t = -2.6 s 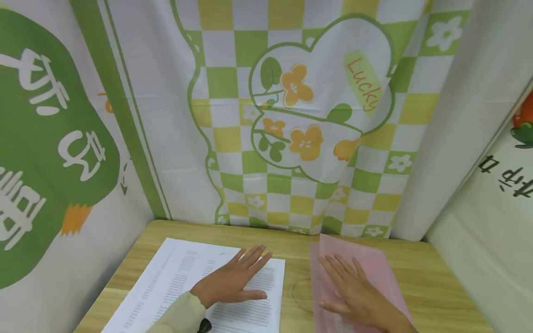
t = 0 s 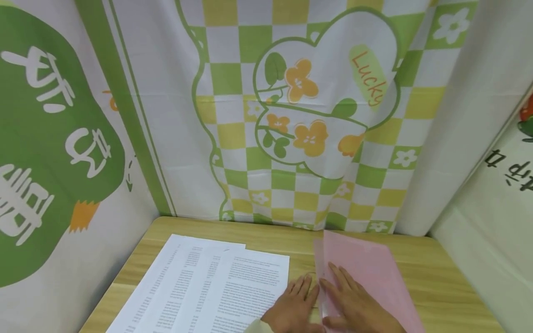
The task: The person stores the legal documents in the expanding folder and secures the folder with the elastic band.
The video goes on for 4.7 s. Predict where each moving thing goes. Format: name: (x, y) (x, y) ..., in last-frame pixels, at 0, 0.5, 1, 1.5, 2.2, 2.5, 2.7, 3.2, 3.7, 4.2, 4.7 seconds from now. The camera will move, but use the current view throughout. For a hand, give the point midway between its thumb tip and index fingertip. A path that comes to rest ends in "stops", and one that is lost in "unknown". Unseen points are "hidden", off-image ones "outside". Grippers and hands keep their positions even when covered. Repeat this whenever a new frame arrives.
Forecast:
right hand: (326, 298) (327, 297) (333, 290) (344, 282) (357, 271) (371, 283) (381, 282) (379, 277) (380, 279) (376, 276) (377, 277)

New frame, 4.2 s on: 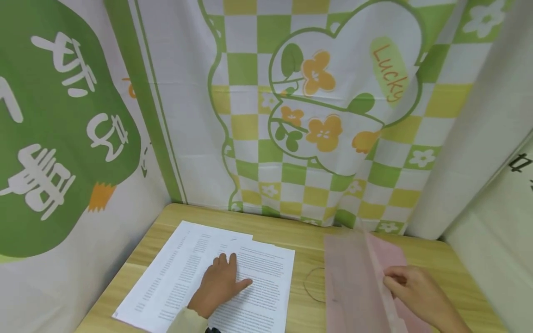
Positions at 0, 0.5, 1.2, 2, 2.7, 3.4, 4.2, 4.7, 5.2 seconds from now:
white printed document: (253, 287) (253, 287) (249, 286) (245, 286) (254, 284) (268, 281) (279, 289) (279, 287) (285, 279)
left hand: (247, 268) (232, 272) (229, 270) (225, 261) (229, 260) (241, 257) (253, 268) (252, 266) (255, 261)

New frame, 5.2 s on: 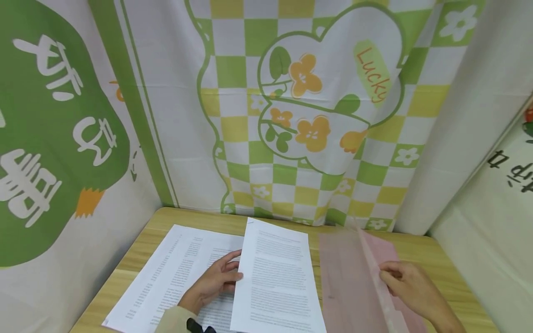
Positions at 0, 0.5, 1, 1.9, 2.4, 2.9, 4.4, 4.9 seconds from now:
white printed document: (277, 278) (286, 277) (286, 276) (294, 275) (294, 275) (295, 274) (297, 273) (301, 274)
left hand: (247, 262) (258, 259) (259, 257) (266, 254) (267, 253) (269, 251) (273, 246) (277, 244)

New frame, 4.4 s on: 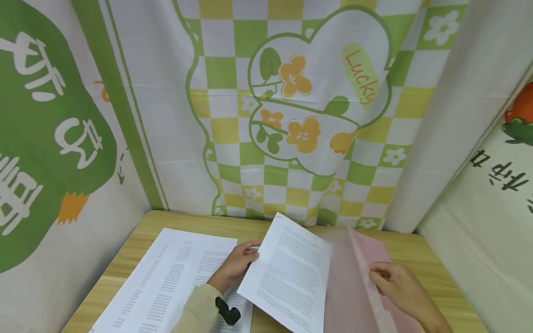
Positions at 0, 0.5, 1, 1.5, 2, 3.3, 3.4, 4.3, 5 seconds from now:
white printed document: (289, 274) (293, 274) (301, 274) (312, 278) (324, 281) (338, 285) stops
left hand: (265, 247) (269, 245) (272, 249) (282, 257) (291, 266) (313, 275) (314, 276) (327, 285) (316, 291)
right hand: (370, 273) (370, 273) (369, 273) (367, 272) (364, 271) (359, 269) stops

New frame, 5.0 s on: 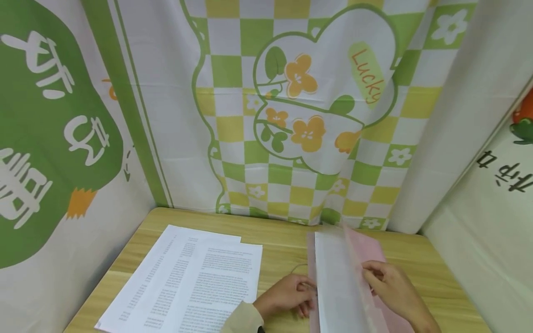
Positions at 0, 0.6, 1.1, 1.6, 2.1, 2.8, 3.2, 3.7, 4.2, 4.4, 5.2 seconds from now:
white printed document: (218, 289) (218, 289) (218, 289) (218, 289) (218, 289) (217, 288) (216, 288) (216, 287) (223, 287) (225, 287) (241, 280)
left hand: (319, 290) (283, 274) (236, 264) (201, 273) (201, 286) (201, 285) (199, 275) (192, 273) (194, 270) (196, 271) (209, 267)

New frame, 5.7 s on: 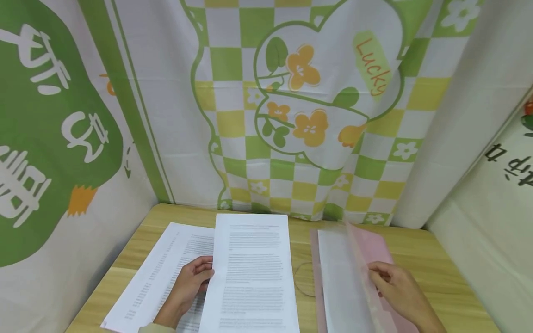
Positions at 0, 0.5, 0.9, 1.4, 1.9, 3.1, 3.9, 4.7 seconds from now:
white printed document: (252, 276) (265, 278) (274, 280) (278, 282) (282, 281) (297, 275) (306, 273) (320, 278)
left hand: (220, 263) (236, 262) (245, 263) (250, 262) (256, 259) (268, 249) (276, 247) (290, 256)

